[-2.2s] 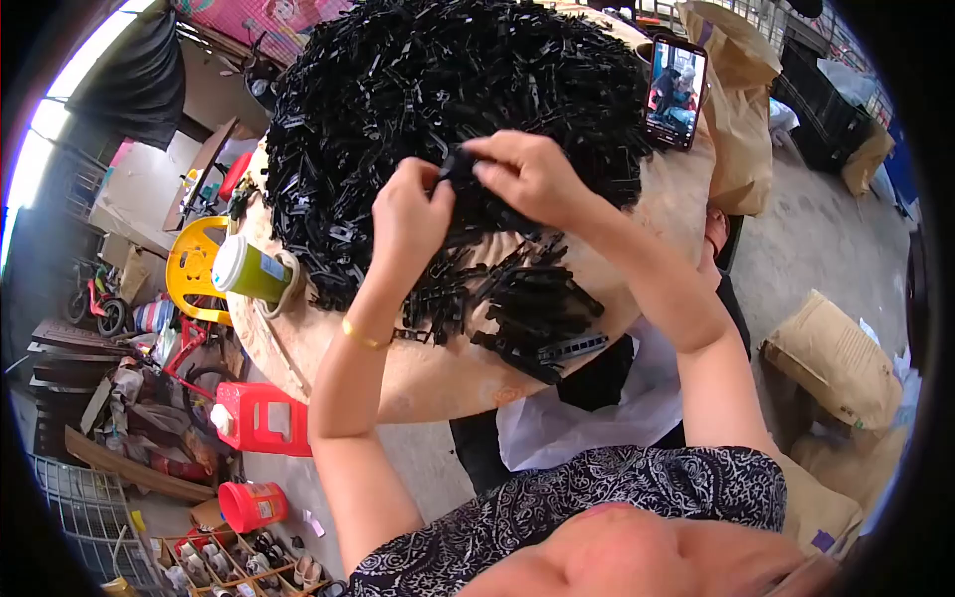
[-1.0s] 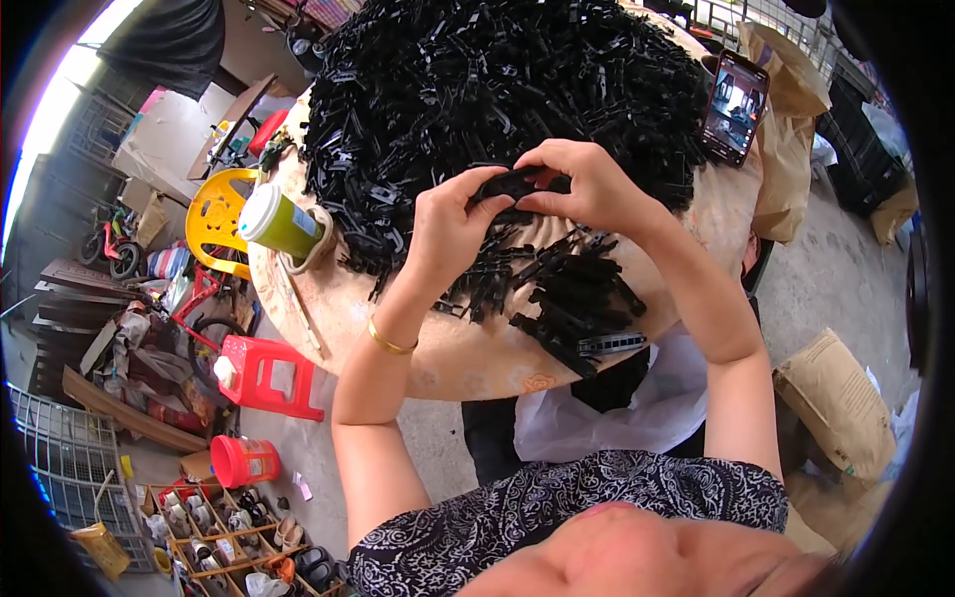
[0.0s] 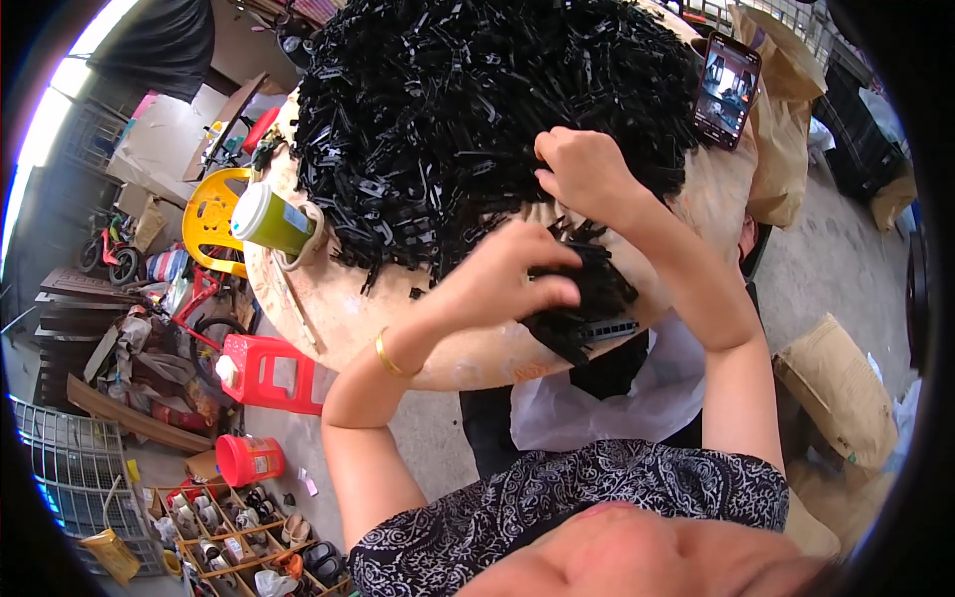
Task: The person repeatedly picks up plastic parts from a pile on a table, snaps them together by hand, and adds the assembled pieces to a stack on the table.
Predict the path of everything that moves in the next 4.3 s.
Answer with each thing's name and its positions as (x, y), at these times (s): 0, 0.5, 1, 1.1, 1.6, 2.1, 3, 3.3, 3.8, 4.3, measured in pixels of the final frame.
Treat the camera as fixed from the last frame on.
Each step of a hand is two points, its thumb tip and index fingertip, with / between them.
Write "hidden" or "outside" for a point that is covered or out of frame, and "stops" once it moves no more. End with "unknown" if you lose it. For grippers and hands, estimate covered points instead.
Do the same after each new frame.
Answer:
bunch of assembled black plastic clips: (588, 298) (588, 298) (588, 298) (588, 298) (588, 298) (588, 298) (595, 334) (621, 360) (645, 393) (619, 392)
black plastic clip: hidden (473, 143) (484, 169) (487, 178) (493, 186) (502, 180) (568, 278) stops
left hand: (561, 283)/(565, 252) (485, 154)/(468, 129) (463, 168)/(480, 166) (470, 169)/(490, 169) (495, 189)/(498, 178) (492, 192)/(491, 172) (575, 360)/(576, 338) (601, 389)/(617, 381) (633, 402)/(631, 386) (608, 392)/(612, 370)
right hand: (540, 171)/(551, 161) (534, 176)/(527, 153) (530, 187)/(516, 175) (516, 174)/(509, 169) (514, 168)/(510, 169) (516, 198)/(509, 167) (589, 368)/(601, 321) (632, 382)/(641, 362) (661, 404)/(659, 374) (625, 384)/(620, 356)

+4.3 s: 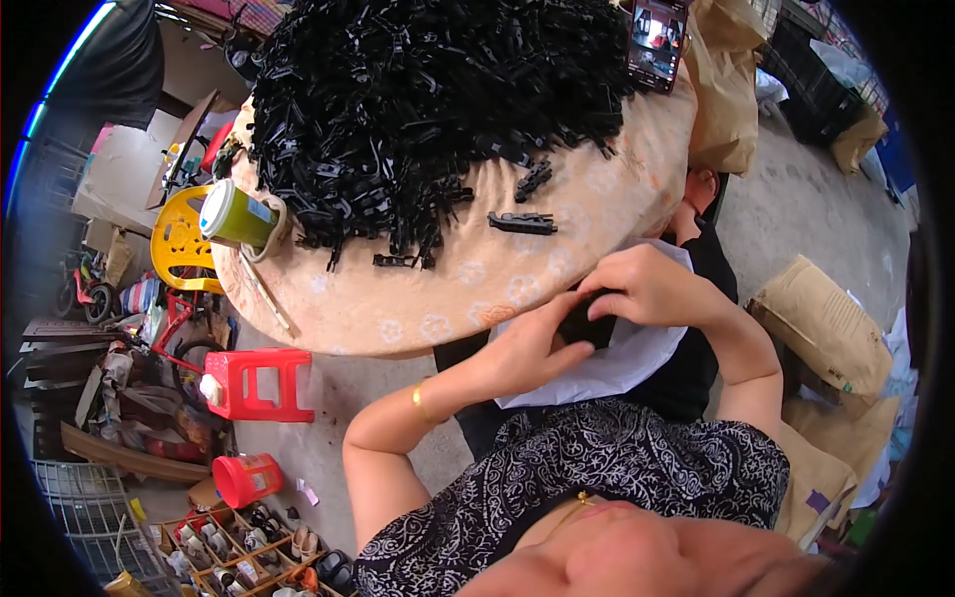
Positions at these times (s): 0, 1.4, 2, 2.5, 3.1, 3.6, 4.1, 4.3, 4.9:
black plastic clip: hidden (428, 126) (422, 135) (419, 140) (444, 136) (488, 251) stops
left hand: (579, 330)/(581, 310) (437, 143)/(423, 125) (458, 155)/(436, 141) (439, 157)/(434, 140) (441, 159)/(431, 140) (356, 218)/(316, 197) (403, 150)/(380, 129) (397, 158)/(392, 130) (400, 128)/(377, 117)
right hand: (595, 318)/(584, 292) (450, 96)/(438, 82) (456, 141)/(437, 126) (454, 155)/(440, 130) (465, 157)/(459, 138) (493, 256)/(475, 237) (458, 189)/(448, 170) (467, 126)/(462, 107) (456, 147)/(445, 124)

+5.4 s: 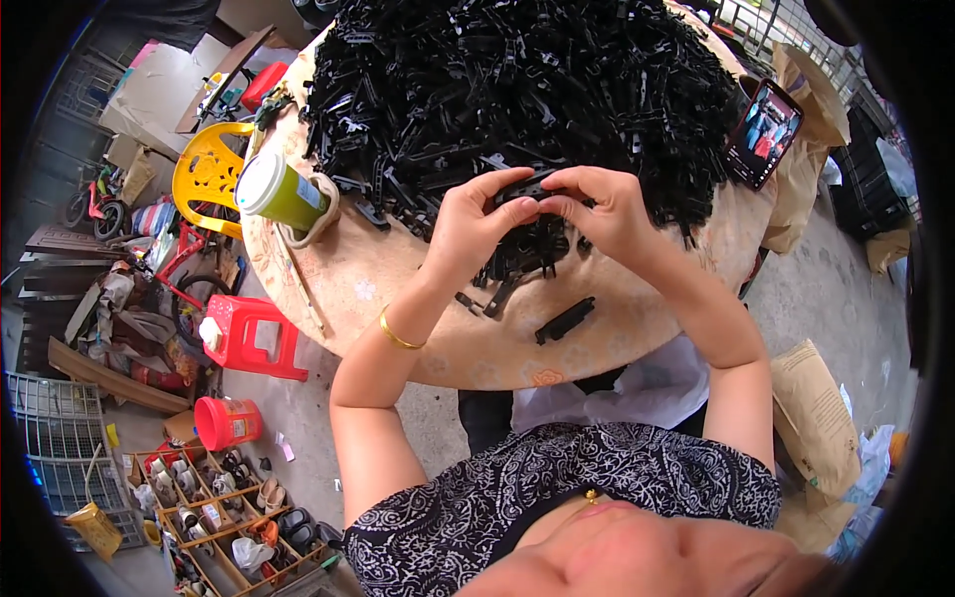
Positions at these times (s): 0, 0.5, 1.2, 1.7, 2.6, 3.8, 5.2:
black plastic clip: (525, 190) (541, 201) (597, 288) stops
black plastic clip: hidden hidden hidden (482, 131) (534, 178) (551, 199) (590, 308)
left hand: (529, 195)/(530, 174) (534, 214)/(535, 181) (573, 302)/(584, 272) (476, 135)/(479, 126) (515, 174)/(524, 167) (536, 213)/(540, 183) (520, 178)/(521, 174)
right hand: (548, 203)/(545, 182) (549, 224)/(540, 182) (573, 246)/(557, 231) (570, 197)/(562, 183) (565, 192)/(539, 165) (555, 218)/(556, 195) (554, 200)/(536, 181)

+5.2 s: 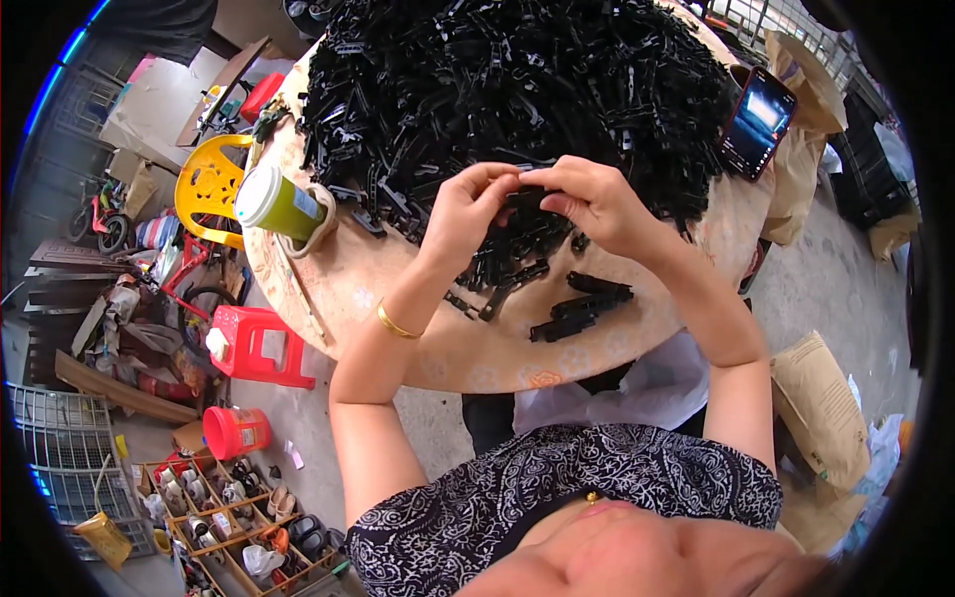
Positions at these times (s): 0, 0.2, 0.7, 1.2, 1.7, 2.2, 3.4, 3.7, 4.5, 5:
black plastic clip: (522, 182) (531, 192) (534, 201) (566, 263) (589, 291) (589, 291) (589, 291) (589, 291) hidden hidden
black plastic clip: hidden hidden hidden hidden (446, 181) (521, 187) (543, 196) (563, 259) (592, 294) hidden
black plastic clip: hidden hidden hidden hidden hidden hidden hidden hidden (504, 163) (531, 194)
left hand: (513, 181)/(514, 176) (526, 192)/(533, 178) (522, 213)/(526, 175) (559, 279)/(569, 248) (443, 193)/(441, 172) (517, 194)/(517, 172) (525, 206)/(521, 175) (555, 272)/(557, 250) (500, 175)/(493, 161) (529, 205)/(530, 179)
right hand: (547, 201)/(528, 183) (544, 207)/(538, 188) (549, 221)/(540, 185) (569, 216)/(559, 203) (549, 244)/(550, 233) (551, 189)/(527, 172) (546, 214)/(544, 183) (581, 222)/(566, 211) (550, 203)/(532, 186) (544, 214)/(539, 190)

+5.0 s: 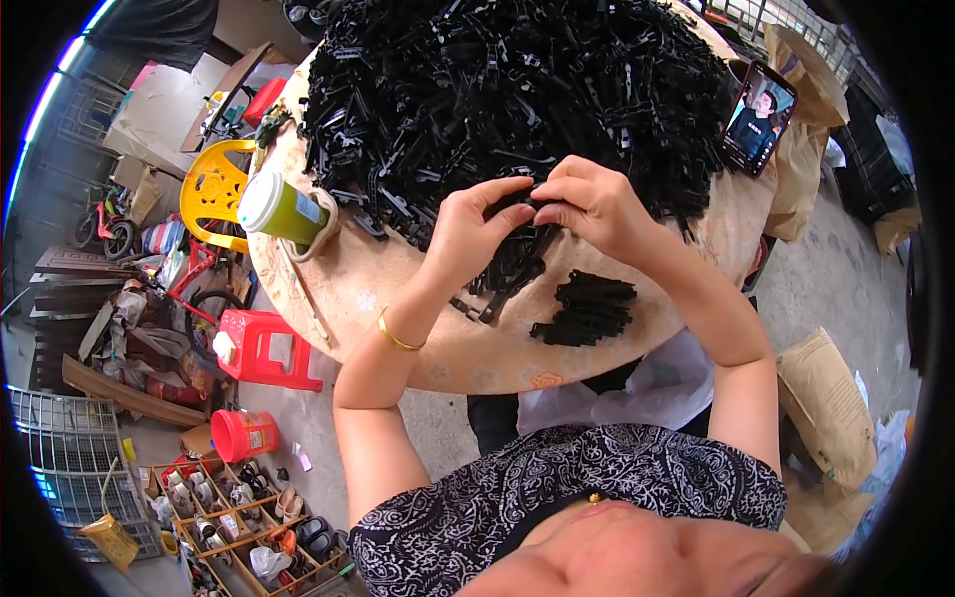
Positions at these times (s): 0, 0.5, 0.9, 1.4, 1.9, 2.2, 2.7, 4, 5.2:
black plastic clip: (530, 196) (540, 203) (539, 199) (584, 298) hidden hidden hidden hidden hidden
black plastic clip: hidden hidden hidden hidden (475, 216) (503, 186) (516, 185) (537, 201) (539, 243)
left hand: (528, 207)/(528, 180) (528, 217)/(530, 190) (527, 211)/(525, 180) (575, 323)/(585, 293) (462, 223)/(470, 209) (492, 186)/(493, 185) (510, 194)/(513, 164) (523, 211)/(515, 185) (508, 224)/(522, 250)
right hand: (543, 215)/(537, 192) (558, 222)/(548, 186) (549, 220)/(549, 186) (553, 225)/(544, 212) (554, 190)/(544, 174) (539, 218)/(522, 200) (543, 196)/(528, 177) (542, 222)/(535, 192) (544, 187)/(559, 222)

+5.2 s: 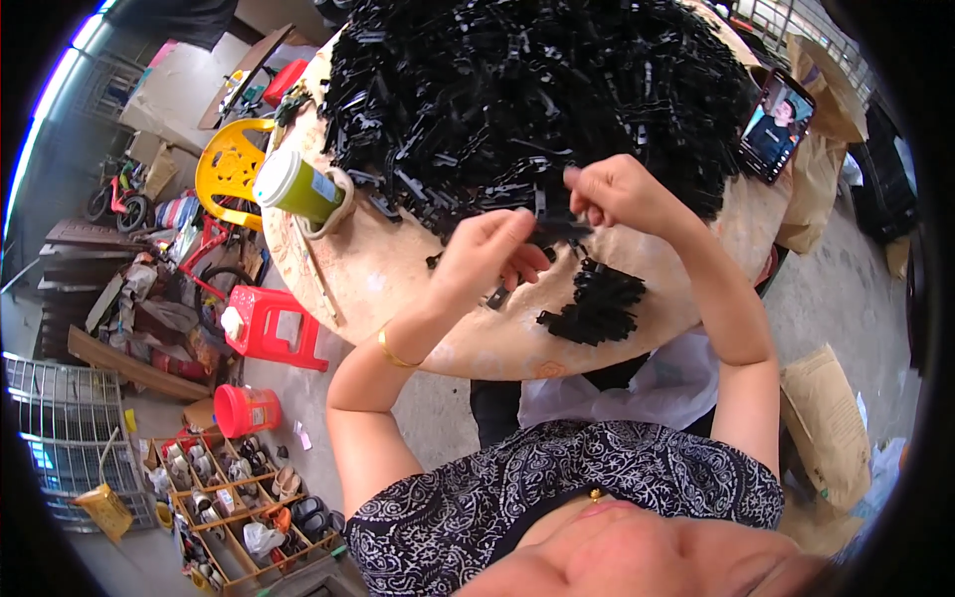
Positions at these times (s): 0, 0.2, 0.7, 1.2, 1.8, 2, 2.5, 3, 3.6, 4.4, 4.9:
black plastic clip: (555, 231) (571, 279) (584, 278) hidden hidden hidden hidden hidden hidden hidden hidden
black plastic clip: hidden hidden (493, 217) (525, 173) (542, 173) (536, 178) (559, 185) (557, 200) (591, 276) hidden hidden
left hand: (526, 210)/(538, 237) (573, 294)/(571, 276) (487, 231)/(491, 210) (511, 156)/(513, 134) (525, 171)/(534, 158) (534, 185)/(532, 164) (540, 194)/(540, 164) (539, 210)/(540, 182) (506, 202)/(504, 185) (542, 199)/(537, 182) (533, 200)/(532, 166)
right hand: (563, 176)/(576, 213) (579, 248)/(592, 229) (575, 186)/(553, 152) (557, 195)/(541, 173) (565, 188)/(550, 169) (562, 190)/(548, 173) (563, 204)/(559, 168) (564, 216)/(559, 184) (560, 197)/(545, 162) (564, 182)/(552, 170) (554, 204)/(550, 162)

